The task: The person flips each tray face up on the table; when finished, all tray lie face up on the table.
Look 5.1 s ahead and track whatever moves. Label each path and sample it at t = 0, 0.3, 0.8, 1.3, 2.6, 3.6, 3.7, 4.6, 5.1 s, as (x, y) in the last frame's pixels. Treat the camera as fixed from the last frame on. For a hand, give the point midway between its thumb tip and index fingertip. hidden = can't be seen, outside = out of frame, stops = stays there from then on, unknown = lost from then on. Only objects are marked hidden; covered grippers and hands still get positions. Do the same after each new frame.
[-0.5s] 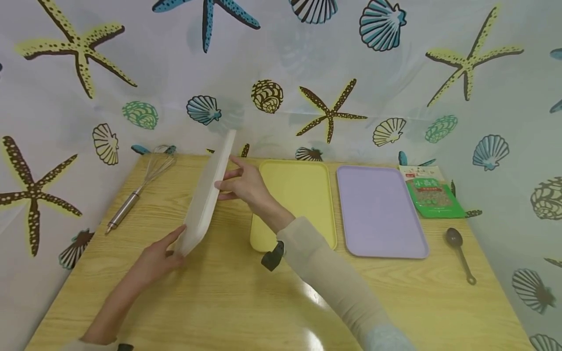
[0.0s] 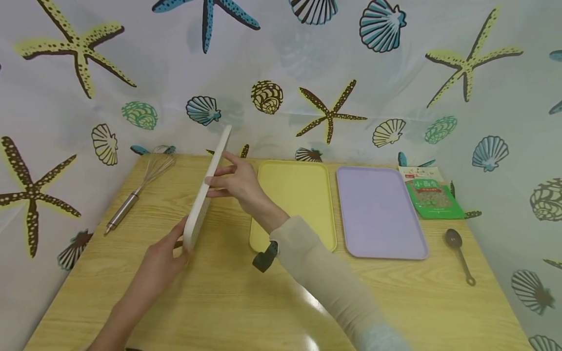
white plastic tray: (205, 192) (205, 196) (201, 198) (201, 198) (178, 202) (172, 210) (173, 211) (180, 214) (185, 210)
left hand: (186, 227) (184, 218) (183, 212) (180, 208) (133, 215) (117, 222) (118, 222) (135, 210) (143, 207)
right hand: (207, 166) (204, 165) (195, 168) (189, 168) (213, 221) (215, 220) (216, 219) (219, 215) (219, 211)

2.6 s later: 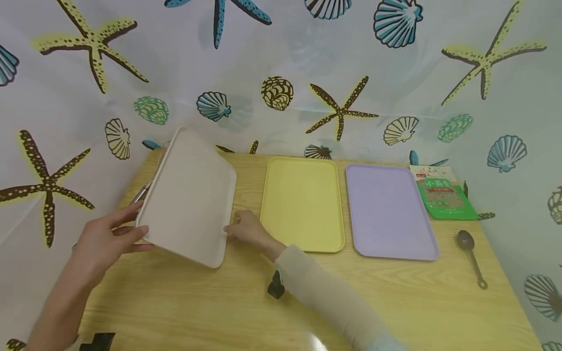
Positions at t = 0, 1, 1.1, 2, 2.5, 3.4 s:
white plastic tray: (188, 197) (183, 205) (183, 207) (189, 209) (194, 206) (202, 201)
left hand: (145, 209) (129, 216) (131, 216) (146, 204) (154, 202) (161, 194)
right hand: (222, 217) (224, 215) (225, 214) (228, 211) stops

